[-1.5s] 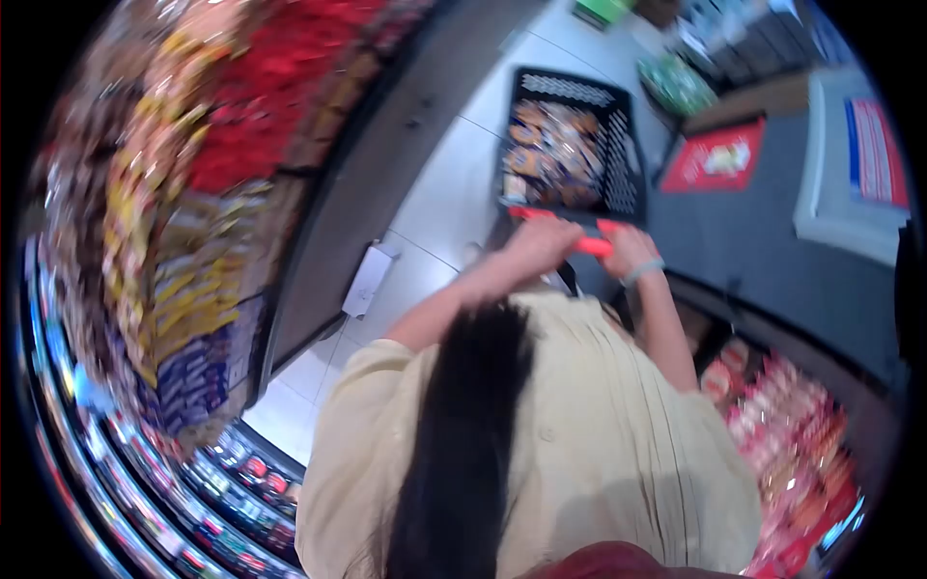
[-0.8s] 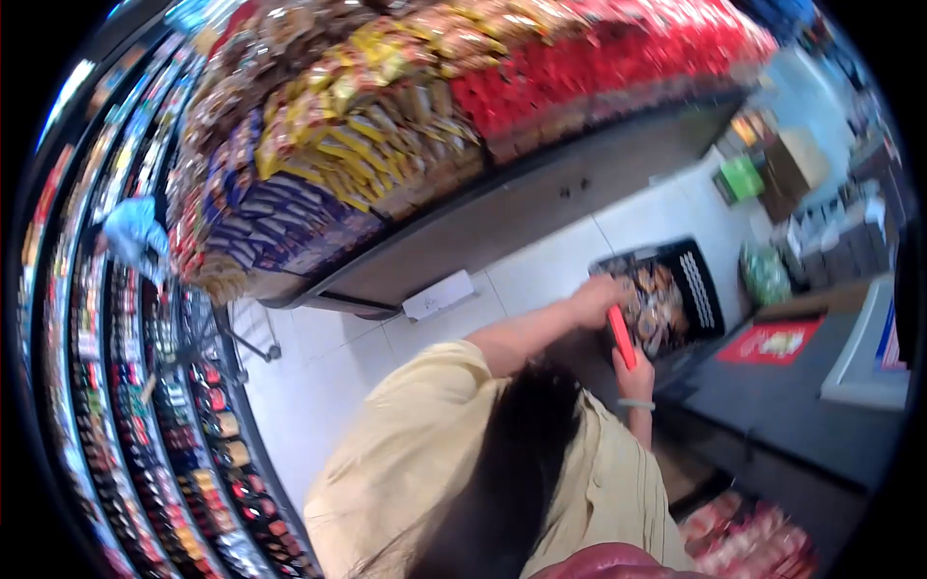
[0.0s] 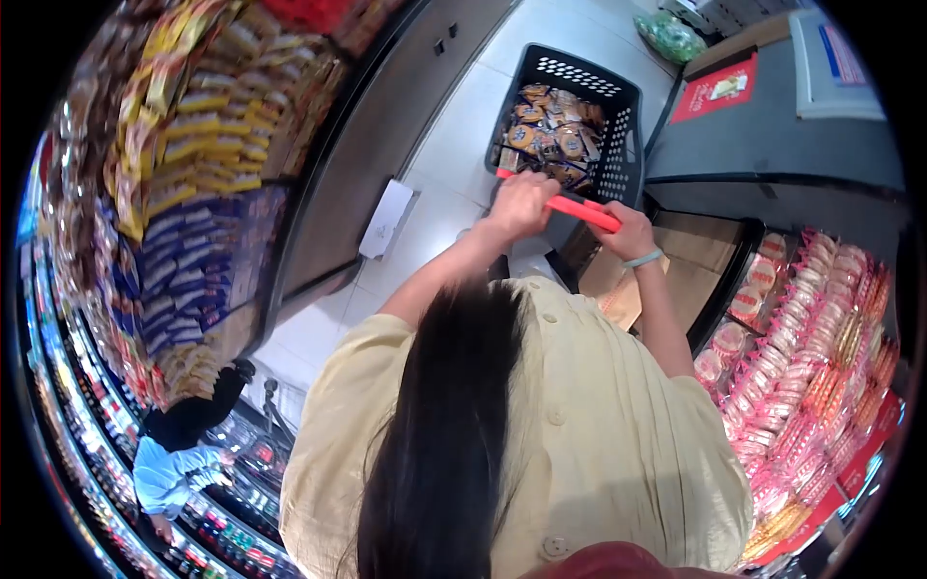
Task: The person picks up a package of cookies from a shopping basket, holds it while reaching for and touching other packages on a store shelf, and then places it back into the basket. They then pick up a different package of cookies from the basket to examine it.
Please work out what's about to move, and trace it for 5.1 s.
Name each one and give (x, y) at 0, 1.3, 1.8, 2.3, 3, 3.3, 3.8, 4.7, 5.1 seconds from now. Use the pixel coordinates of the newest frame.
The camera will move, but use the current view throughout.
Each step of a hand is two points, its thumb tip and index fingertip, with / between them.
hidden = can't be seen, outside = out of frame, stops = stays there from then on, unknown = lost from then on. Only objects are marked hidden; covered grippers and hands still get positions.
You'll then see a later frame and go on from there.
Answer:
black shopping basket with red handle: (565, 133) (475, 266) (431, 316) (436, 377) (370, 396) (358, 422) (344, 443) (269, 420) (245, 428)
left hand: (546, 204)/(551, 192) (460, 326)/(464, 321) (424, 374)/(426, 369) (389, 379)/(391, 381) (347, 417)/(349, 417) (327, 421)/(330, 423) (305, 427)/(304, 430) (256, 426)/(261, 432) (238, 427)/(238, 432)
right hand: (592, 222)/(604, 213) (509, 341)/(521, 338) (470, 388)/(478, 386) (418, 415)/(430, 415) (382, 441)/(391, 444) (352, 449)/(360, 451) (323, 455)/(331, 456) (275, 451)/(281, 454) (256, 450)/(261, 452)

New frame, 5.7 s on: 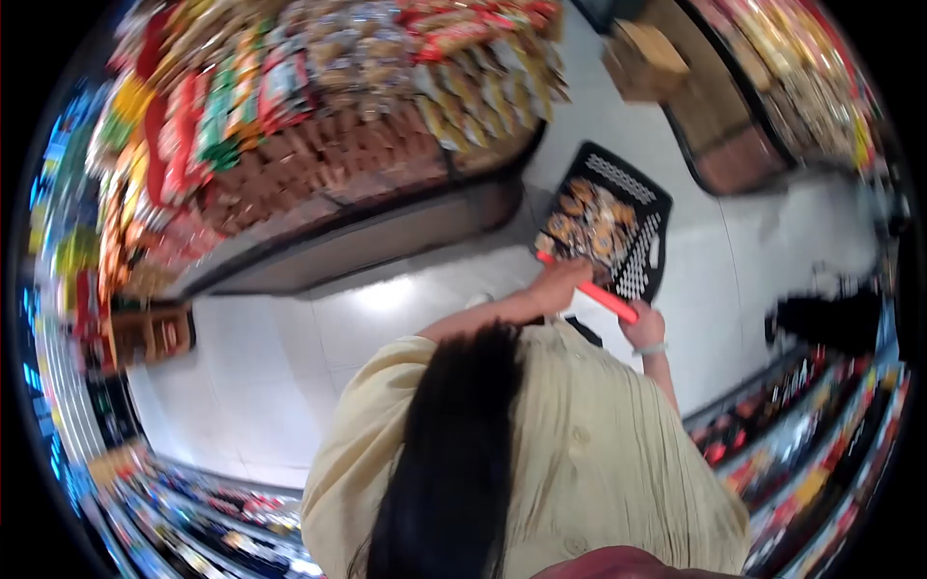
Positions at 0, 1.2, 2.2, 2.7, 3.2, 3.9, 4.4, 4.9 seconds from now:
black shopping basket with red handle: (603, 226) (567, 325) (415, 351) (357, 360) (311, 365) (250, 401) (226, 373) (205, 371)
left hand: (575, 285)/(589, 281) (498, 340)/(508, 335) (385, 354)/(392, 347) (332, 376)/(342, 367) (282, 404)/(291, 404) (234, 382)/(235, 381) (219, 393)/(221, 392) (200, 394)/(201, 394)
right hand: (624, 312)/(627, 311) (506, 365)/(514, 359) (405, 372)/(412, 361) (348, 390)/(359, 390) (310, 424)/(316, 426) (242, 397)/(248, 402) (236, 414)/(237, 415) (209, 412)/(210, 415)

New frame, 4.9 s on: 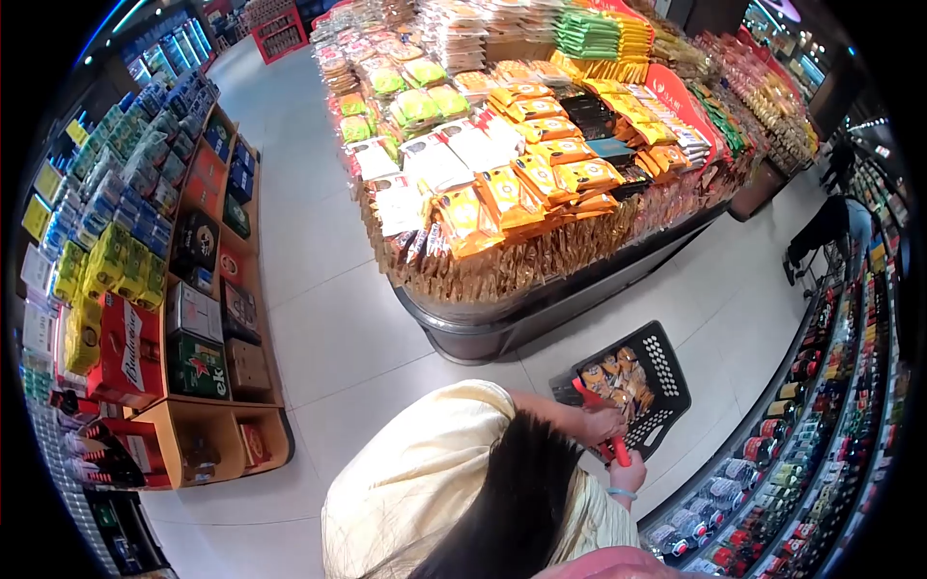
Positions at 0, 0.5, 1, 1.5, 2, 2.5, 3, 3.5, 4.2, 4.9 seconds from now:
black shopping basket with red handle: (626, 388) (605, 438) (563, 426) (497, 473) (424, 509) (367, 505) (360, 514) (363, 521) (355, 507) (309, 439)
left hand: (604, 438)/(612, 434) (559, 432)/(570, 427) (514, 463)/(526, 457) (443, 493)/(453, 488) (370, 523)/(372, 511) (351, 576)/(349, 558) outside (404, 578)/(400, 568) (407, 558)/(403, 550) (360, 488)/(368, 487)
right hand: (618, 459)/(623, 460) (563, 454)/(572, 458) (531, 485)/(536, 484) (454, 510)/(461, 513) (389, 544)/(397, 543) (378, 578)/(383, 575) outside (438, 564)/(436, 560) (416, 546)/(418, 542) (381, 481)/(379, 472)

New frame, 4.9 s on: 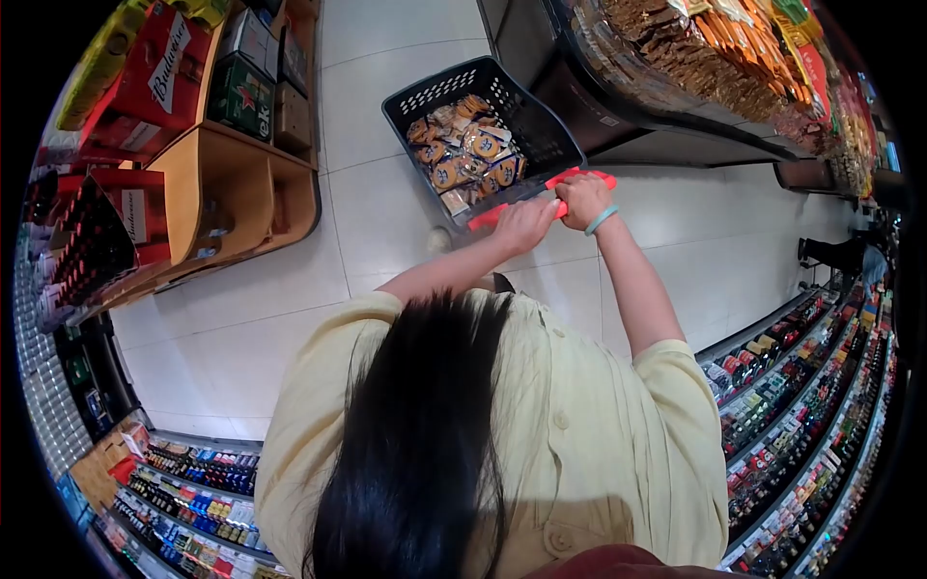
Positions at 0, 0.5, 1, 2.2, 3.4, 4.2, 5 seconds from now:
black shopping basket with red handle: (478, 142) (451, 91) (441, 35) outside outside outside outside
left hand: (555, 205)/(545, 213) (501, 123)/(499, 138) (436, 36)/(437, 51) outside outside outside outside
right hand: (563, 207)/(564, 197) (514, 137)/(517, 127) (462, 52)/(467, 46) outside outside outside outside

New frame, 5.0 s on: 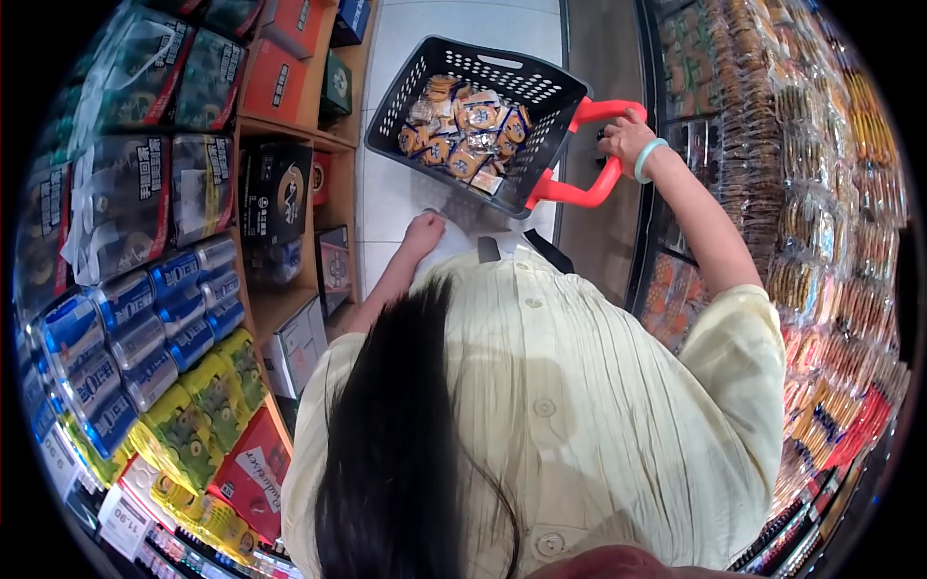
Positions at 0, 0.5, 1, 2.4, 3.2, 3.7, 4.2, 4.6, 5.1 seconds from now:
stack of blue-edged round cookie packets: hidden hidden (473, 112) (426, 128) (429, 130) (429, 124) (434, 114) (435, 124) (430, 125)
blue-edged round cookie packet: hidden hidden hidden hidden (467, 118) (458, 98) hidden hidden hidden
left hand: (441, 221)/(442, 228) (449, 208)/(454, 211) (444, 164)/(451, 166) (422, 125)/(423, 124) (423, 127)/(426, 129) (421, 119)/(425, 120) (425, 108)/(428, 108) (430, 118)/(415, 111) (422, 120)/(429, 120)
right hand: (628, 163)/(607, 147) (524, 129)/(521, 117) (471, 119)/(497, 107) (466, 116)/(488, 107) (470, 116)/(486, 113) (458, 101)/(464, 100) (506, 116)/(512, 111) (514, 112)/(512, 103) (514, 107)/(508, 103)

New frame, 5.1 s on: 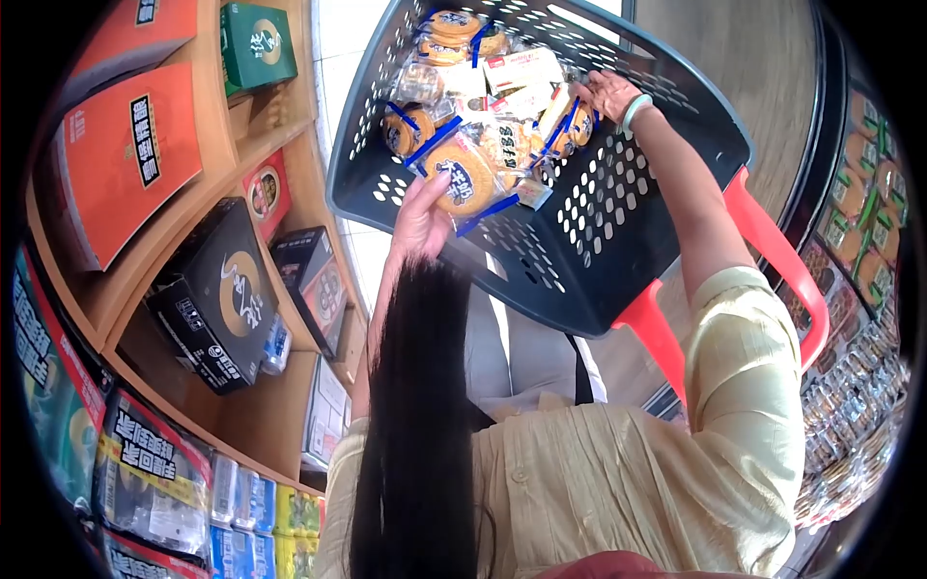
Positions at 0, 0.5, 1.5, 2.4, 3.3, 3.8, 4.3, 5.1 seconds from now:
stack of blue-edged round cookie packets: (458, 177) (490, 171) (475, 181) (441, 177) (473, 298) (661, 567) outside outside
blue-edged round cookie packet: (577, 123) (558, 135) hidden hidden hidden hidden hidden hidden
blue-edged round cookie packet: hidden hidden hidden (566, 135) (629, 177) (747, 513) (759, 573) (741, 578)
left hand: (443, 173)/(451, 155) (481, 171)/(480, 144) (457, 180)/(467, 161) (413, 185)/(427, 155) (418, 318)/(468, 231) outside/(701, 541) outside/(756, 578) outside
right hand: (592, 95)/(580, 83) (568, 126)/(577, 125) (589, 128)/(584, 108) (561, 153)/(572, 123) (661, 174)/(639, 155) (761, 521)/(759, 485) (745, 576)/(775, 559) (720, 577)/outside

